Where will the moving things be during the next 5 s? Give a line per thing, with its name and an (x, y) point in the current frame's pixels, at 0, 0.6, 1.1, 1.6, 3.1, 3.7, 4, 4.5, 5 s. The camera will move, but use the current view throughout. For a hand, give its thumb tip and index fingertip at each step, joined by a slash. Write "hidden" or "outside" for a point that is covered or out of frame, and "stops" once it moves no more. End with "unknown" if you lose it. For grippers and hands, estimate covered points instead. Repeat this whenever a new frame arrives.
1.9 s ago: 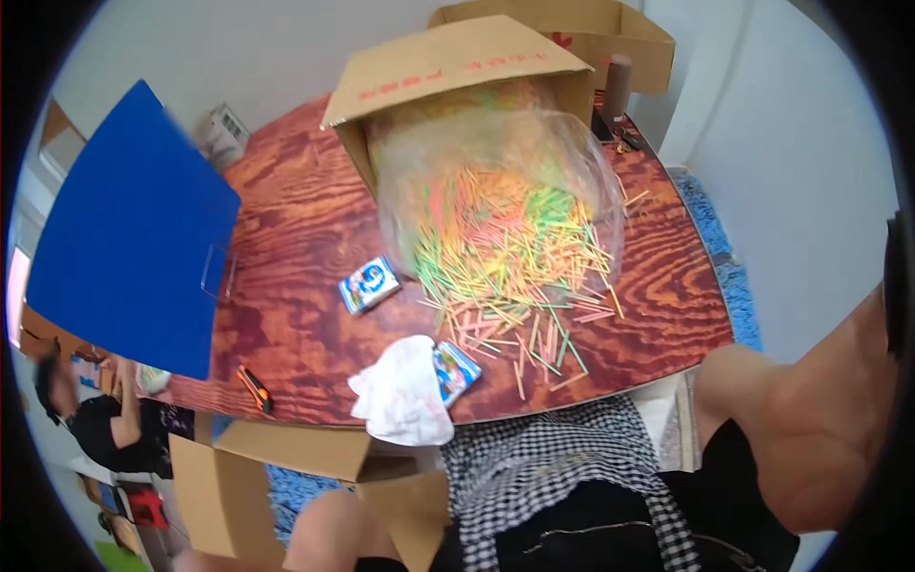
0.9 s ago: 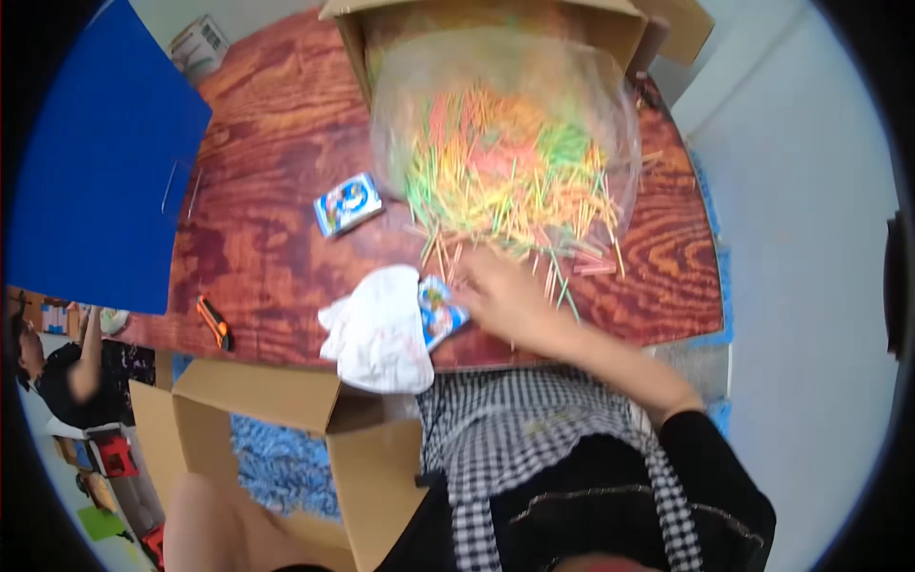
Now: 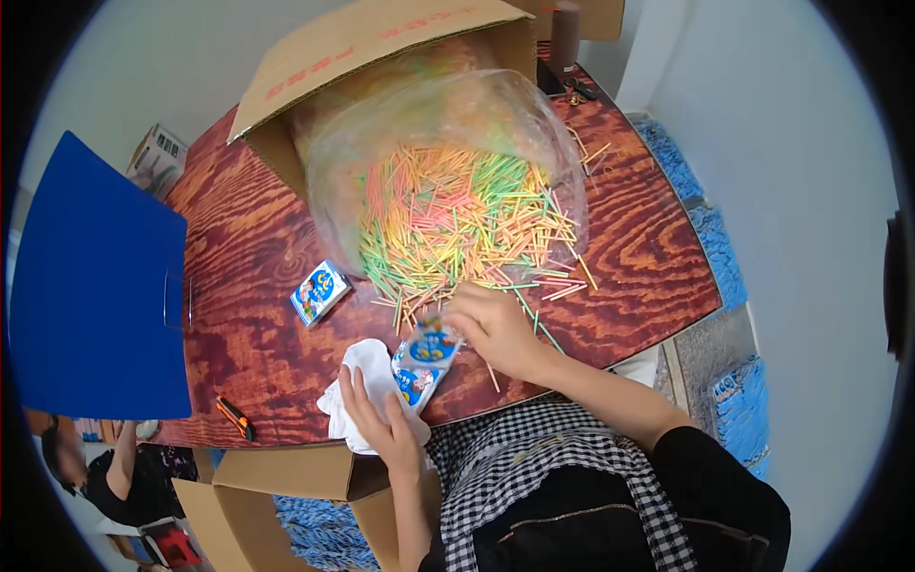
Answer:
blue printed candy packet: (430, 346) (474, 369) (437, 361) (464, 353) (428, 266) (437, 265) (445, 280) (438, 312) (416, 333)
bunch of mostly green candy sticks: hidden hidden hidden hidden (488, 184) (488, 264) (504, 280) (538, 251) hidden
left hand: (387, 396)/(356, 370) (459, 368)/(458, 374) (427, 371)/(428, 376) (450, 362)/(447, 367) (430, 275)/(440, 268) (439, 262)/(448, 255) (453, 285)/(464, 268) (442, 315)/(457, 305) (408, 348)/(419, 354)
right hand: (453, 316)/(451, 316) (469, 343)/(483, 339) (522, 196)/(517, 189) (502, 192)/(496, 184) (479, 194)/(477, 187) (469, 270)/(466, 254) (486, 283)/(478, 284) (521, 258)/(515, 261) (567, 223)/(569, 215)

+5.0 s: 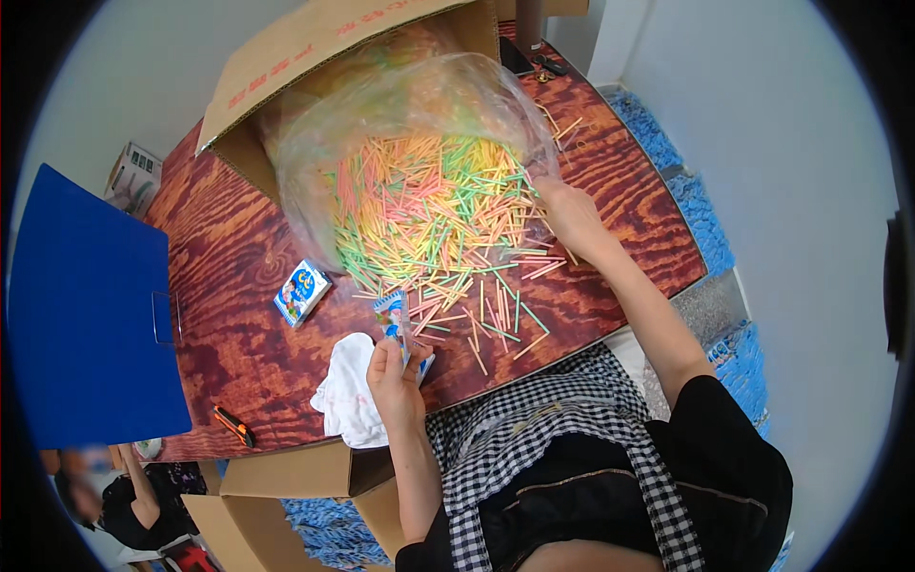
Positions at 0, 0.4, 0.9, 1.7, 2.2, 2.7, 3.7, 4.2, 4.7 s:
blue printed candy packet: (396, 326) (401, 328) (468, 300) (398, 336) (401, 337) (394, 338) (453, 340) (463, 347) (449, 333)
bunch of mostly green candy sticks: hidden hidden hidden (486, 296) (487, 300) (487, 297) (469, 258) (469, 296) (440, 315)
left hand: (390, 342)/(402, 347) (397, 341)/(407, 342) (449, 306)/(462, 299) (404, 348)/(409, 345) (401, 350)/(410, 344) (386, 352)/(394, 348) (435, 346)/(436, 339) (446, 343)/(448, 333) (435, 345)/(430, 331)
right hand: (540, 201)/(541, 193) (537, 199)/(530, 192) (469, 282)/(461, 288) (470, 307)/(465, 319) (468, 311)/(462, 320) (469, 310)/(461, 318) (461, 229)/(442, 245) (453, 294)/(436, 304) (440, 294)/(417, 285)

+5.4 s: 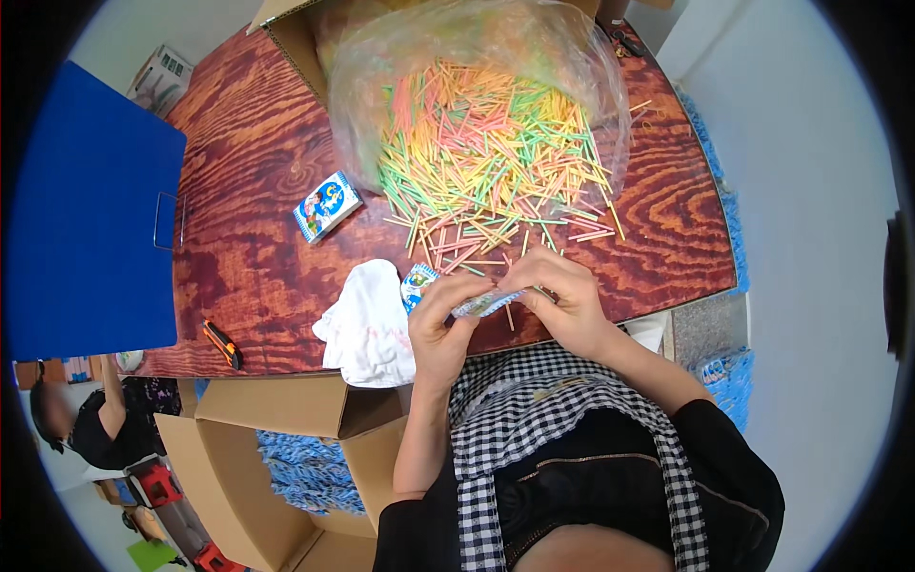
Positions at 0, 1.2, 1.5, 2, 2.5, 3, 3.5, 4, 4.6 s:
blue printed candy packet: (486, 302) (470, 293) (467, 303) (483, 314) (482, 314) (448, 300) (333, 234) stops
blue printed candy packet: hidden hidden hidden hidden hidden hidden (427, 302) (429, 281) (434, 302)
left hand: (476, 312)/(483, 288) (473, 301)/(472, 290) (474, 307)/(476, 296) (477, 321)/(484, 301) (482, 323)/(489, 299) (449, 300)/(448, 284) (317, 218)/(289, 216) (421, 311)/(380, 286) (421, 307)/(421, 299)
right hand: (520, 294)/(510, 288) (584, 218)/(591, 213) (592, 222)/(587, 213) (577, 242)/(580, 231) (516, 315)/(506, 305) (505, 332)/(476, 295) (449, 296)/(458, 277) (453, 273)/(451, 258) (452, 283)/(470, 281)

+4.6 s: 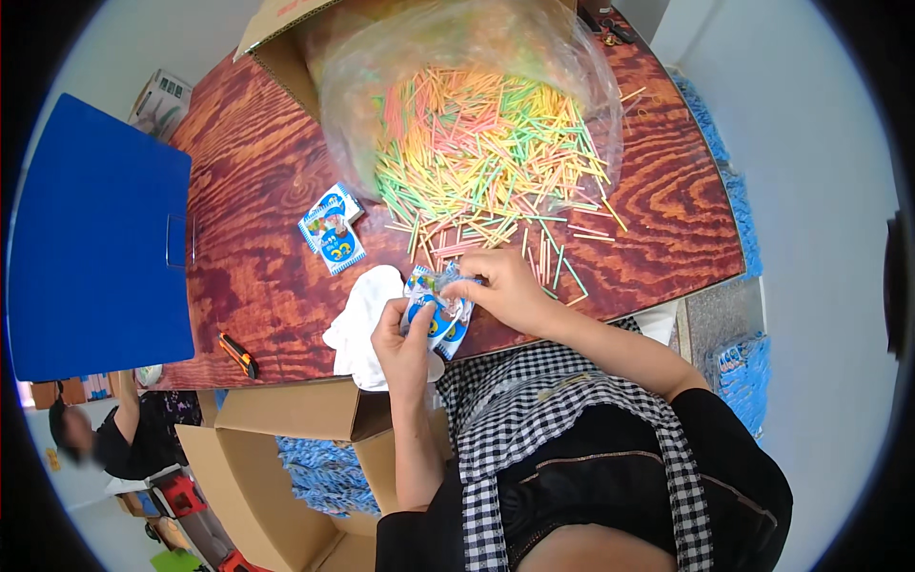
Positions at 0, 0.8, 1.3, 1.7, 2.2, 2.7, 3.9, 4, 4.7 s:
blue printed candy packet: (436, 305) (420, 323) (470, 305) (450, 297) (437, 304) (427, 302) (547, 253) (545, 255) (454, 238)
bunch of mostly yellow candy sticks: hidden hidden hidden hidden hidden (476, 133) hidden hidden (507, 256)
left hand: (425, 310)/(425, 301) (404, 334)/(404, 331) (457, 311)/(457, 314) (438, 302)/(446, 301) (429, 307)/(437, 301) (417, 307)/(424, 303) (527, 249)/(522, 248) (524, 249)/(521, 247) (450, 242)/(466, 223)
right hand: (453, 284)/(471, 282) (433, 287)/(443, 282) (476, 284)/(493, 283) (488, 227)/(477, 209) (491, 179)/(482, 167) (497, 147)/(488, 137) (510, 242)/(494, 233) (504, 246)/(493, 235) (491, 267)/(483, 259)

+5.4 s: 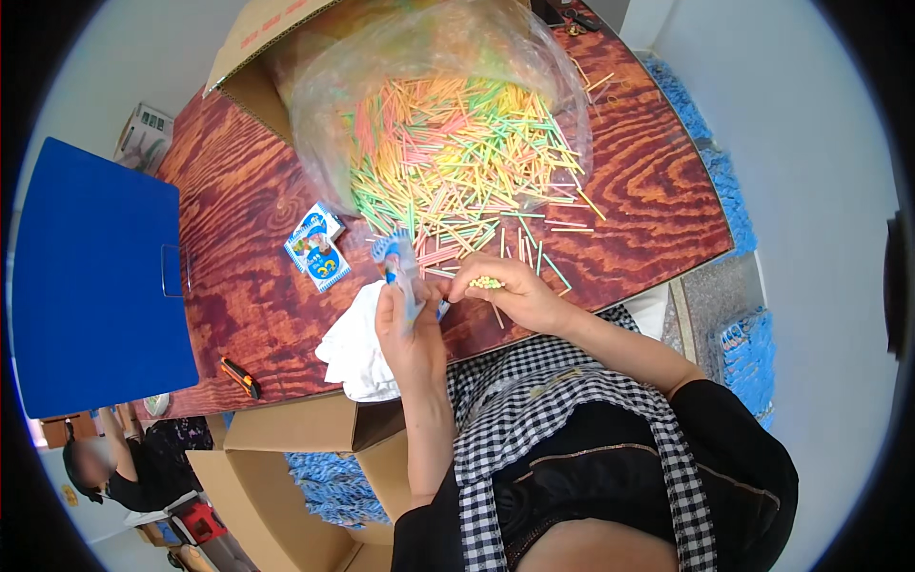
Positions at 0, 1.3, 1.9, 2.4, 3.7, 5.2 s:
blue printed candy packet: (400, 277) (433, 307) (472, 305) (480, 303) (486, 304) (470, 295)
bunch of mostly yellow candy sticks: (486, 283) (500, 271) (505, 223) (499, 208) (472, 259) hidden
left hand: (398, 290)/(412, 288) (421, 316)/(424, 310) (454, 310)/(456, 304) (465, 308)/(469, 304) (474, 306)/(471, 293) (476, 300)/(466, 281)
right hand: (467, 297)/(458, 298) (483, 284)/(473, 283) (491, 218)/(476, 225) (486, 203)/(479, 189) (461, 252)/(439, 267) (494, 294)/(455, 265)

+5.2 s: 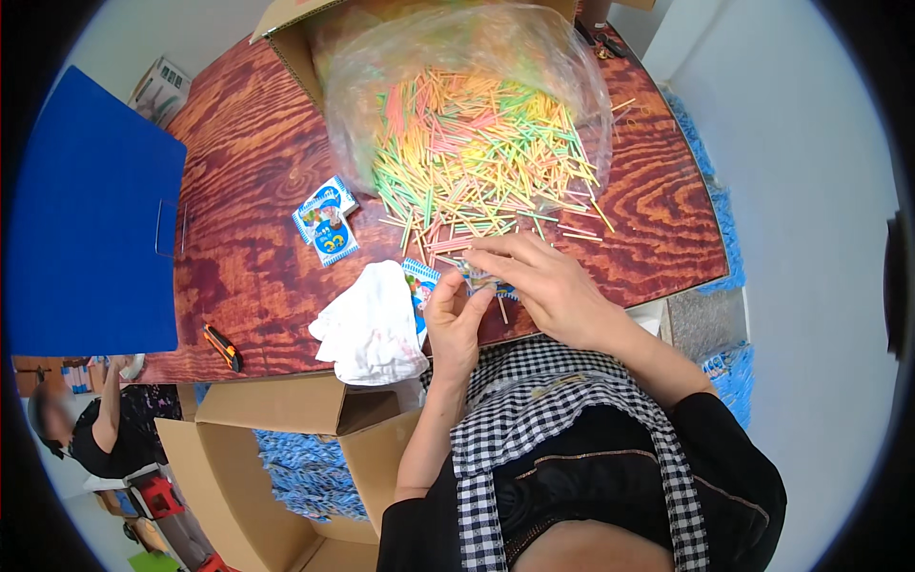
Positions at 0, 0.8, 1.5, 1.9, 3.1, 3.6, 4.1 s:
blue printed candy packet: (486, 282) (475, 287) (320, 256) (330, 228) (343, 236) stops
blue printed candy packet: (420, 293) (420, 293) (420, 293) (420, 293) (420, 293) (437, 270) (431, 272)
left hand: (487, 290)/(480, 271) (468, 304)/(462, 271) (299, 239)/(304, 232) (316, 217)/(319, 218) (393, 309)/(378, 292) (393, 299)/(378, 280) (408, 283)/(402, 280)
right hand: (511, 282)/(479, 247) (511, 282)/(504, 278) (494, 287)/(487, 278) (536, 278)/(532, 272) (439, 271)/(447, 260) (446, 269)/(452, 259) (435, 258)/(446, 256)

